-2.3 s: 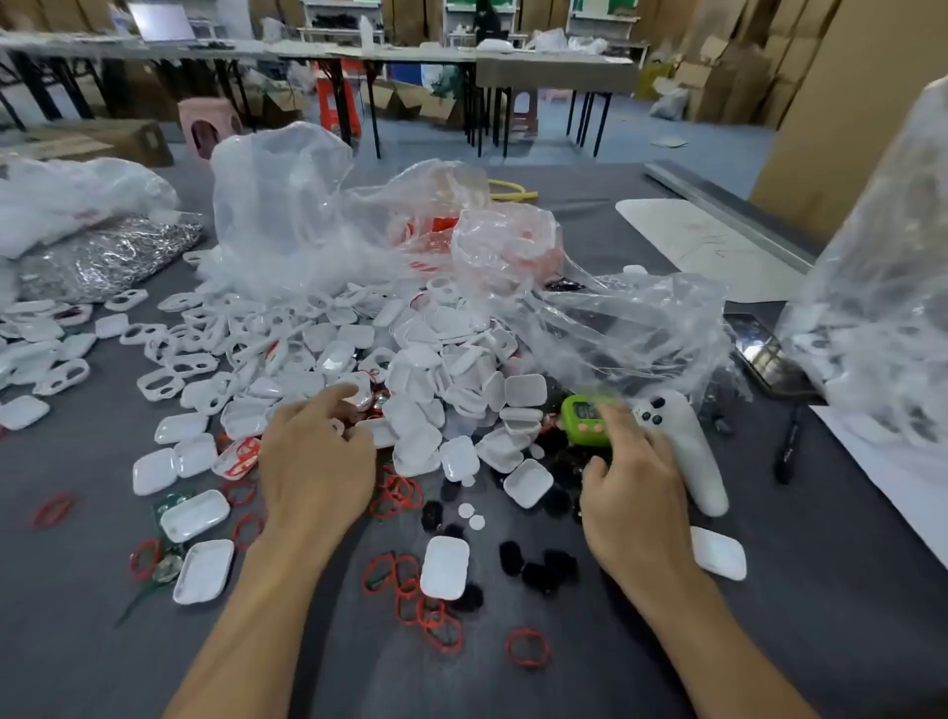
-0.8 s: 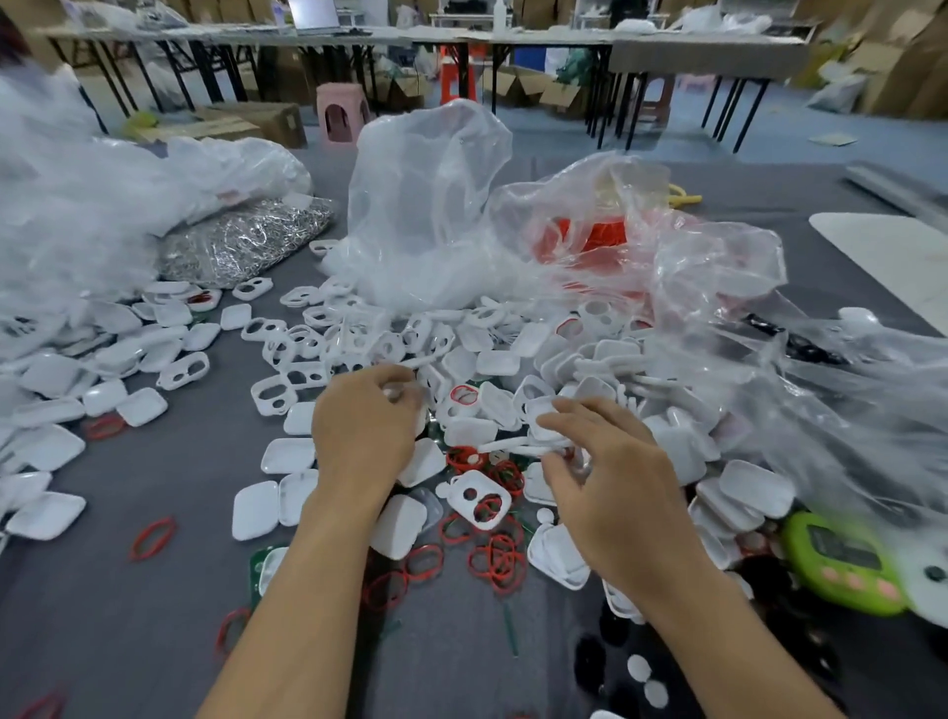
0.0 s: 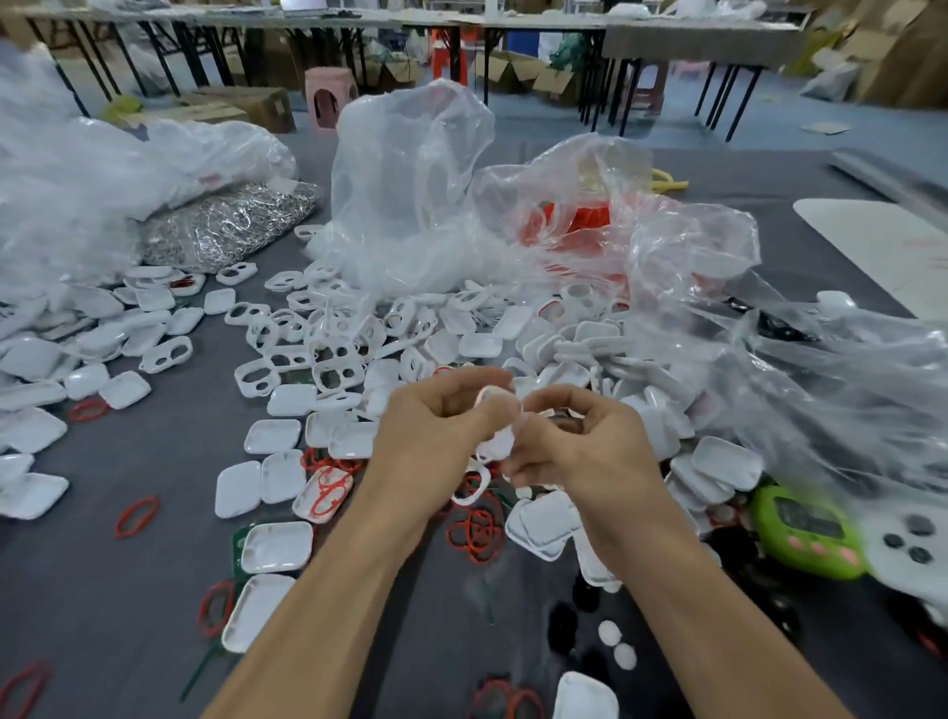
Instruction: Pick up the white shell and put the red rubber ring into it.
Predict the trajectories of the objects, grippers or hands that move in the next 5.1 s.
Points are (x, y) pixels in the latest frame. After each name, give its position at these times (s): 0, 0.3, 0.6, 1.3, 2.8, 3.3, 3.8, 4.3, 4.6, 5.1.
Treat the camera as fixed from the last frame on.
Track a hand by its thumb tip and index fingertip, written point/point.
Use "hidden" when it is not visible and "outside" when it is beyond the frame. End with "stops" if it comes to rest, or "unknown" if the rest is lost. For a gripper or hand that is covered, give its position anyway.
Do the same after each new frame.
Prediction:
white shell with two holes: (493, 406) (413, 401) (417, 437) (444, 434) (494, 439) (497, 431) (516, 449) (429, 426) (418, 415) (479, 421)
small red rubber ring: hidden hidden hidden (522, 437) (561, 427) (546, 426) (530, 383) (463, 363) (455, 358) (501, 392)
white shell with two holes: (468, 480) (468, 480) (523, 451) (576, 438) hidden hidden hidden hidden hidden hidden
left hand: (512, 404)/(516, 393) (431, 398)/(452, 372) (418, 454)/(447, 442) (451, 417)/(469, 405) (476, 388)/(535, 419) (488, 408)/(516, 404) (507, 442)/(537, 422) (424, 411)/(448, 404) (407, 401)/(430, 387) (472, 420)/(484, 391)
right hand: (507, 421)/(518, 419) (503, 465)/(486, 461) (507, 452)/(498, 431) (530, 438)/(531, 435) (574, 426)/(559, 426) (554, 428)/(546, 414) (560, 442)/(548, 409) (535, 377)/(519, 377) (464, 347)/(454, 348) (509, 376)/(510, 385)

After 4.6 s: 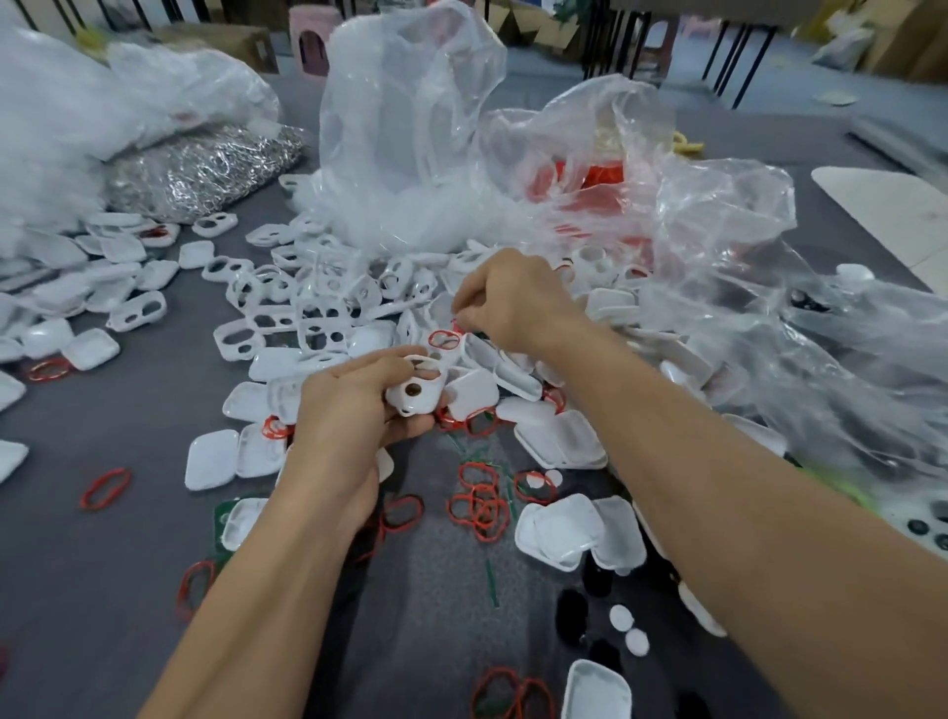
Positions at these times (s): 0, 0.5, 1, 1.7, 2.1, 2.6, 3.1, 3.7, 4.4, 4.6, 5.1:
white shell with two holes: (418, 385) (485, 394) (524, 418) (527, 423) (524, 427) (527, 435) (529, 426) (531, 427) (536, 414) (540, 403) (557, 401)
small red rubber ring: (458, 325) (513, 363) (532, 403) (535, 416) (535, 416) (533, 419) (535, 411) (539, 411) (543, 398) (552, 398) (564, 392)
left hand: (406, 370)/(432, 355) (477, 392)/(492, 361) (525, 414)/(531, 381) (529, 428)/(532, 394) (523, 429)/(532, 393) (536, 440)/(546, 399) (519, 427)/(539, 386) (518, 435)/(534, 390) (522, 429)/(524, 363) (520, 405)/(530, 378) (538, 405)/(529, 349)
right hand: (467, 313)/(456, 313) (521, 345)/(521, 355) (537, 385)/(543, 410) (553, 405)/(545, 423) (546, 405)/(555, 405) (547, 412)/(532, 411) (540, 414)/(532, 414) (532, 417)/(533, 413) (545, 403)/(544, 390) (543, 401)/(544, 392) (559, 392)/(552, 378)

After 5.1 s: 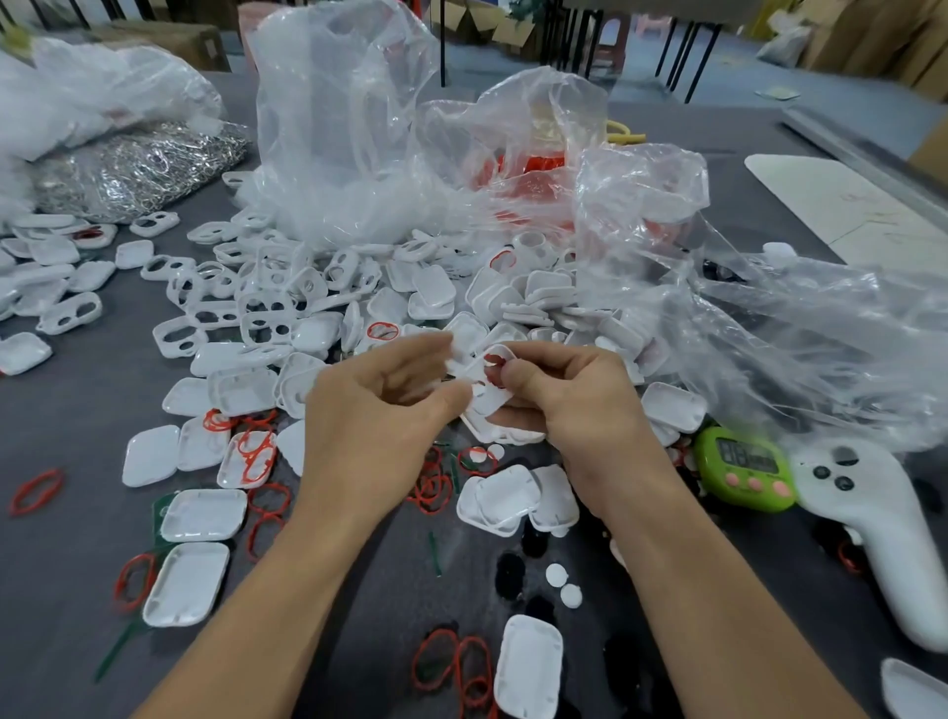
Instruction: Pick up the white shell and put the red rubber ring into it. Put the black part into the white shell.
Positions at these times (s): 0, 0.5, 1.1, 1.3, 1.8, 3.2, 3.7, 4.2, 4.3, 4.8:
white shell with two holes: (493, 378) (472, 402) (436, 398) (438, 391) (436, 396) (513, 421) (502, 441) stops
small red rubber ring: (496, 368) (472, 386) (430, 375) (432, 373) (432, 379) (509, 407) hidden hidden hidden hidden
left hand: (471, 381)/(457, 327) (477, 402)/(487, 389) (440, 384)/(447, 396) (440, 384)/(446, 394) (444, 410)/(455, 384) (500, 407)/(518, 394) (490, 445)/(520, 414) (488, 424)/(512, 399) (491, 433)/(516, 399) (494, 427)/(521, 406)
right hand: (495, 369)/(486, 356) (478, 380)/(463, 370) (664, 500)/(650, 507) (627, 506)/(624, 520) (575, 468)/(577, 459) (525, 396)/(528, 395) (512, 436)/(500, 432) (512, 427)/(502, 410) (511, 426)/(505, 413) (510, 420)/(514, 431)

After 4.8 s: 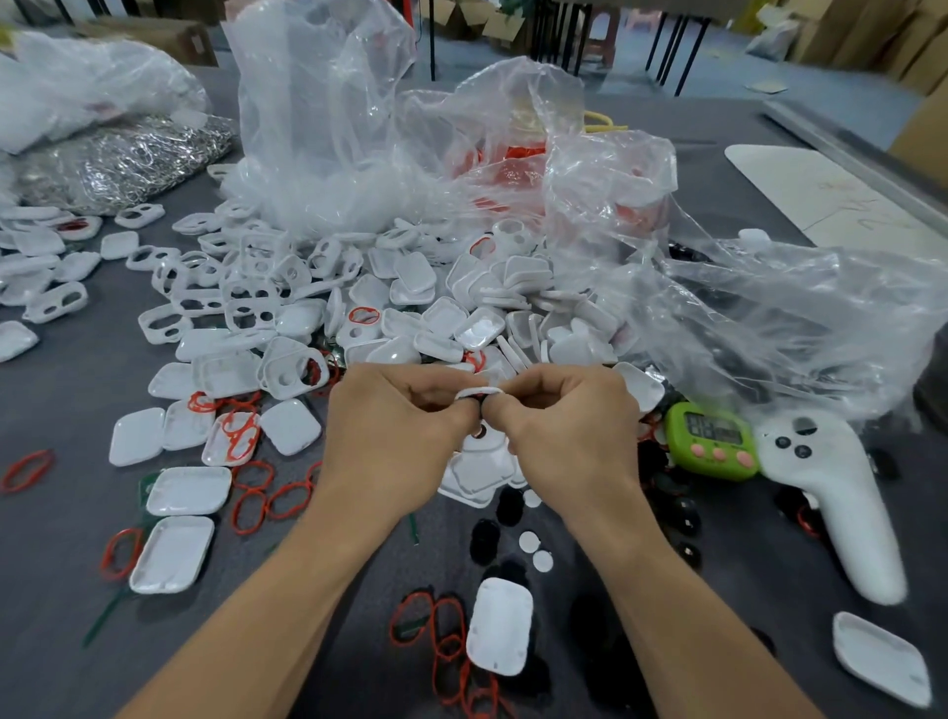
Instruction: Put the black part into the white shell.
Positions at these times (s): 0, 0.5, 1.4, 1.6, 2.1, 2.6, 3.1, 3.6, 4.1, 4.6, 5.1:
white shell with two holes: (478, 414) (476, 405) (368, 363) (379, 365) (441, 381) (449, 376) (473, 398) (478, 408) (449, 376) (358, 365) (354, 369)
black oval insert: (477, 399) (473, 389) hidden hidden hidden (436, 378) (460, 396) (466, 404) (434, 373) (353, 354) (350, 356)
small white round button: hidden hidden hidden hidden hidden hidden (488, 400) (489, 410) (461, 378) (364, 378) (359, 382)
left hand: (468, 404)/(492, 382) (472, 391)/(503, 379) (375, 348)/(386, 347) (387, 352)/(401, 352) (434, 374)/(432, 359) (449, 361)/(479, 355) (462, 367)/(513, 369) (462, 379)/(505, 380) (428, 344)/(481, 353) (335, 304)/(391, 344) (315, 306)/(384, 346)
right hand: (483, 396)/(485, 406) (492, 383)/(486, 369) (472, 411)/(454, 409) (475, 415)/(457, 419) (464, 392)/(460, 396) (475, 370)/(476, 381) (492, 383)/(481, 388) (485, 397)/(487, 398) (535, 337)/(548, 347) (481, 386)/(461, 386) (426, 270)/(424, 244)

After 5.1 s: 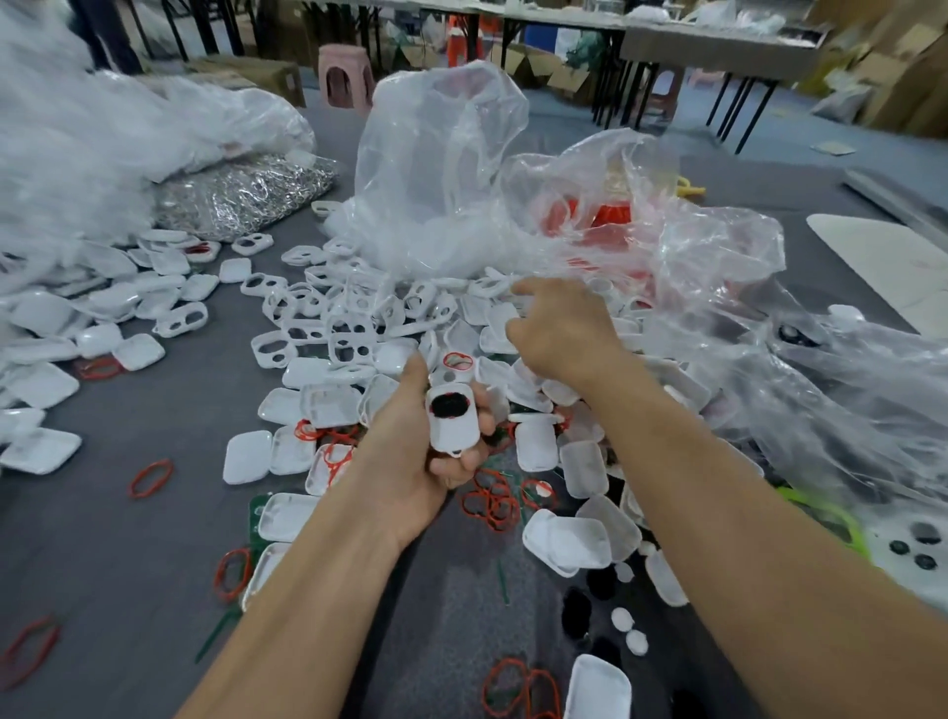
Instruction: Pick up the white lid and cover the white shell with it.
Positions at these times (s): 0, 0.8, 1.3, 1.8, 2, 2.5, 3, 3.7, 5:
white shell with two holes: (452, 418) (460, 420) (463, 418) (458, 416) (463, 420) (482, 431) (489, 436) (520, 454) (535, 475)
black oval insert: (449, 405) (457, 406) (461, 404) (456, 404) (461, 405) (483, 418) (488, 423) (519, 441) hidden
small white round button: (455, 431) (461, 434) (464, 431) (459, 430) (463, 434) (482, 446) (488, 451) (520, 467) hidden
clear plastic bag of red rings: (592, 215) (595, 209) (619, 213) (609, 220) stops
bunch of translucent white lids: hidden hidden (534, 333) (511, 327) (545, 353) (598, 394) stops
left hand: (418, 351)/(486, 401) (443, 353)/(487, 403) (446, 351)/(493, 404) (445, 355)/(489, 399) (448, 354)/(489, 405) (462, 355)/(520, 417) (474, 362)/(521, 427) (505, 377)/(563, 442) (507, 371)/(584, 449)
right hand: (517, 323)/(514, 296) (529, 354)/(544, 277) (548, 290)/(554, 277) (544, 323)/(540, 325) (588, 341)/(549, 332) (611, 430)/(594, 376) (676, 371)/(678, 363) (647, 397)/(660, 398) (540, 446)/(531, 454)

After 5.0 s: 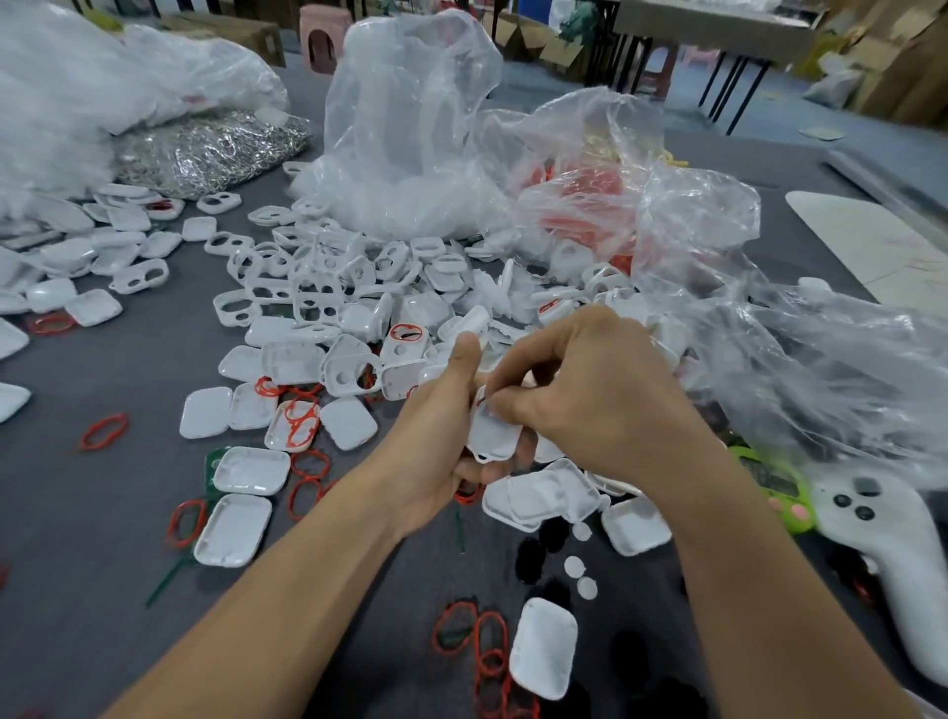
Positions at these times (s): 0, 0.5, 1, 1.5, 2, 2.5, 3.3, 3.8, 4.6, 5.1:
white shell with two holes: (495, 428) (497, 425) (492, 428) (486, 403) (519, 411) (534, 404) (537, 401) (526, 399) (524, 398) (541, 392)
black oval insert: hidden (501, 405) (496, 411) (484, 388) (518, 392) (533, 389) (538, 386) (527, 384) (525, 384) (541, 377)
translucent white lid: (495, 422) (500, 405) (493, 422) (486, 404) (519, 410) (534, 401) (538, 399) (526, 396) (524, 395) (541, 389)
left hand: (470, 326)/(544, 403) (467, 328)/(542, 414) (457, 315)/(537, 387) (490, 339)/(519, 376) (523, 438)/(559, 390) (537, 396)/(553, 369) (531, 403)/(556, 363) (520, 392)/(537, 370) (519, 396)/(538, 384) (530, 387)/(564, 378)
right hand: (499, 398)/(487, 404) (519, 363)/(518, 383) (486, 373)/(485, 395) (552, 369)/(550, 376) (528, 409)/(529, 412) (546, 384)/(550, 415) (545, 387)/(544, 422) (540, 406)/(524, 406) (523, 398)/(525, 422) (530, 414)/(535, 413)

